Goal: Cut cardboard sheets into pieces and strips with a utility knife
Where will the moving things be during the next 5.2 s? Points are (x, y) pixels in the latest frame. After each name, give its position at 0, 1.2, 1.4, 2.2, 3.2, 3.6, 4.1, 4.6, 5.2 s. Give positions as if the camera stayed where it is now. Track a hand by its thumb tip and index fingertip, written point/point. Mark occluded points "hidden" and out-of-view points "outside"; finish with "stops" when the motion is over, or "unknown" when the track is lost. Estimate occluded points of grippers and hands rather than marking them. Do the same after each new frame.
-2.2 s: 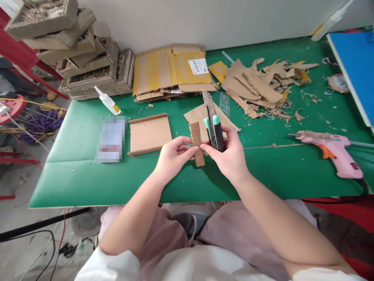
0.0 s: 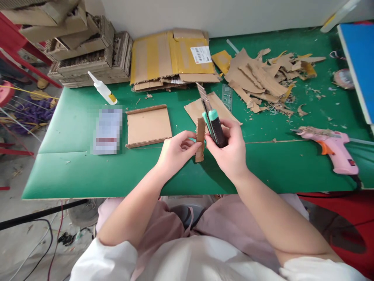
black and teal utility knife: (213, 121) (228, 113) (237, 111) (235, 111) (222, 120) (221, 120) (219, 120) (211, 124) (203, 126)
narrow cardboard strip: (200, 140) (195, 124) (203, 132) (197, 132) (122, 126) (124, 127) (130, 129) (134, 131) (135, 131)
shallow cardboard tray with two walls: (148, 126) (148, 126) (148, 126) (148, 126) (148, 126) (148, 126) (148, 126) (155, 130) (155, 130)
left hand: (201, 144)/(198, 140) (191, 128)/(197, 136) (200, 139)/(197, 142) (194, 143)/(194, 133) (120, 126)/(124, 127) (124, 127)/(125, 126) (125, 128)/(128, 126) (133, 129)/(134, 126) (135, 130)/(137, 129)
right hand: (205, 138)/(213, 124) (209, 132)/(216, 125) (208, 136)/(219, 124) (213, 129)/(220, 121) (206, 134)/(211, 128) (206, 135)/(210, 128) (206, 135)/(210, 131) (200, 138)/(203, 134) (190, 136)/(194, 131)

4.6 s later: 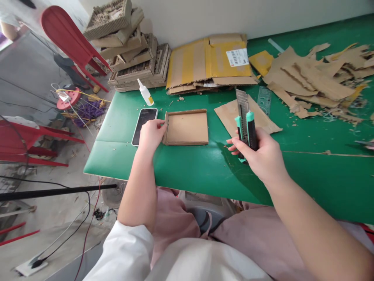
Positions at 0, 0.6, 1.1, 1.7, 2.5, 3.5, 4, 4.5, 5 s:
black and teal utility knife: (246, 126) (236, 127) (219, 119) (218, 120) (291, 101) (272, 115) outside (344, 123) (321, 123)
narrow cardboard strip: (165, 128) (167, 128) (167, 128) (166, 128) (154, 105) (232, 144) (223, 131) (231, 128) (202, 124)
flat cardboard sheet: (236, 117) (236, 117) (236, 117) (236, 117) (236, 117) (236, 117) (288, 91) (247, 122) (236, 139)
left hand: (165, 126)/(166, 124) (167, 127)/(168, 127) (167, 127)/(170, 126) (167, 126)/(168, 117) (153, 114)/(156, 105) (231, 148)/(227, 141) (222, 137)/(219, 134) (218, 143)/(229, 125) (214, 132)/(206, 121)
right hand: (232, 139)/(235, 135) (222, 136)/(225, 132) (207, 130)/(210, 126) (207, 131)/(209, 127) (267, 119)/(271, 114) (263, 130)/(274, 122) (315, 121)/(344, 117) (285, 138)/(302, 135) (275, 140)/(290, 134)

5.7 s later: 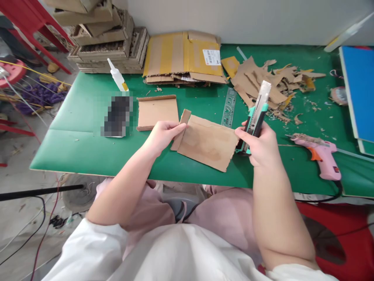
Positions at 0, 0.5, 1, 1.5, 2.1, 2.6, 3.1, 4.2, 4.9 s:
black and teal utility knife: (256, 119) (259, 117) (264, 116) (268, 115) (350, 90) (312, 113) (283, 117) (272, 133) (226, 158)
narrow cardboard strip: (181, 130) (185, 135) (186, 136) (188, 137) (206, 134) hidden hidden (188, 137) (190, 153)
flat cardboard sheet: (206, 142) (210, 143) (211, 143) (212, 143) (230, 140) (243, 143) (241, 144) (192, 164) (185, 178)
left hand: (187, 125)/(186, 133) (191, 133)/(186, 127) (192, 135)/(191, 128) (195, 134)/(192, 134) (212, 141)/(205, 145) (223, 149)/(238, 126) (218, 147)/(237, 118) (192, 138)/(194, 134) (192, 153)/(201, 149)
right hand: (234, 130)/(243, 125) (235, 130)/(245, 125) (237, 128)/(247, 124) (239, 127)/(251, 123) (255, 123)/(285, 109) (243, 135)/(265, 123) (236, 136)/(258, 120) (260, 146)/(256, 137) (231, 158)/(236, 158)

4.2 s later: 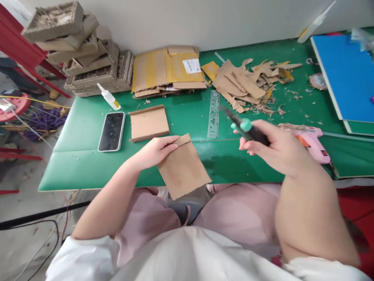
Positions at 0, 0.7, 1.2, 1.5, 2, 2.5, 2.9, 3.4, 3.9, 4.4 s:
black and teal utility knife: (247, 130) (218, 157) (219, 157) (218, 158) (217, 157) (218, 157) (217, 158) (215, 157) (219, 158) (249, 127)
narrow cardboard strip: (177, 143) (182, 158) (183, 157) (183, 157) (183, 158) (183, 158) (183, 158) (182, 157) (167, 141) (164, 140)
flat cardboard sheet: (183, 168) (180, 182) (179, 183) (180, 184) (179, 183) (179, 183) (179, 184) (179, 183) (180, 176) (189, 172)
left hand: (179, 144)/(183, 140) (184, 158)/(193, 153) (184, 158)/(193, 153) (184, 158)/(193, 152) (184, 158)/(193, 152) (183, 158)/(192, 152) (184, 158)/(193, 153) (186, 158)/(192, 153) (167, 141)/(171, 134) (201, 183)/(203, 162)
right hand: (237, 143)/(235, 135) (221, 157)/(227, 157) (220, 159)/(227, 157) (220, 158)/(227, 158) (221, 157)/(226, 157) (221, 157)/(227, 157) (221, 157)/(227, 157) (222, 158)/(224, 156) (224, 160)/(229, 158) (237, 138)/(247, 139)

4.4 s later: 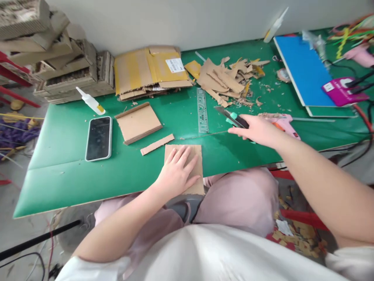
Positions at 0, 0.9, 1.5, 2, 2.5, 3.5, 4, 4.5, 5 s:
black and teal utility knife: (235, 119) (198, 105) (200, 105) (201, 106) (204, 114) (211, 135) (208, 139) (211, 130) (210, 127)
flat cardboard sheet: (185, 169) (185, 156) (185, 158) (184, 158) (184, 159) (185, 157) stops
clear plastic ruler: (202, 111) (193, 112) (195, 111) (195, 111) (189, 124) (187, 150) (187, 150) (188, 147) (187, 143)
left hand: (199, 177)/(198, 157) (195, 157)/(192, 142) (195, 159)/(189, 142) (194, 160)/(189, 142) (190, 164)/(192, 157) (190, 168)/(192, 156) (188, 165)/(188, 152) (189, 164)/(188, 150) (198, 166)/(192, 148)
right hand: (226, 130)/(234, 130) (197, 121)/(200, 114) (200, 120)/(203, 113) (200, 121)/(202, 115) (202, 132)/(205, 127) (209, 145)/(214, 142) (208, 148)/(215, 146) (210, 140)/(217, 139) (208, 135)/(216, 135)

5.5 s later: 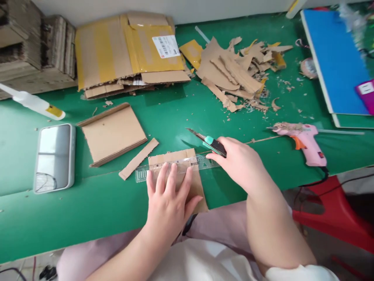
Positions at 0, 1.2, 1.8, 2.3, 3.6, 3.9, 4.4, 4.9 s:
right hand: (208, 153)/(218, 154) (210, 154)/(221, 156) (209, 154)/(220, 155) (209, 155)/(221, 156) (210, 146)/(214, 145) (202, 146)/(206, 144) (206, 155)/(213, 152) (205, 154)/(213, 152)

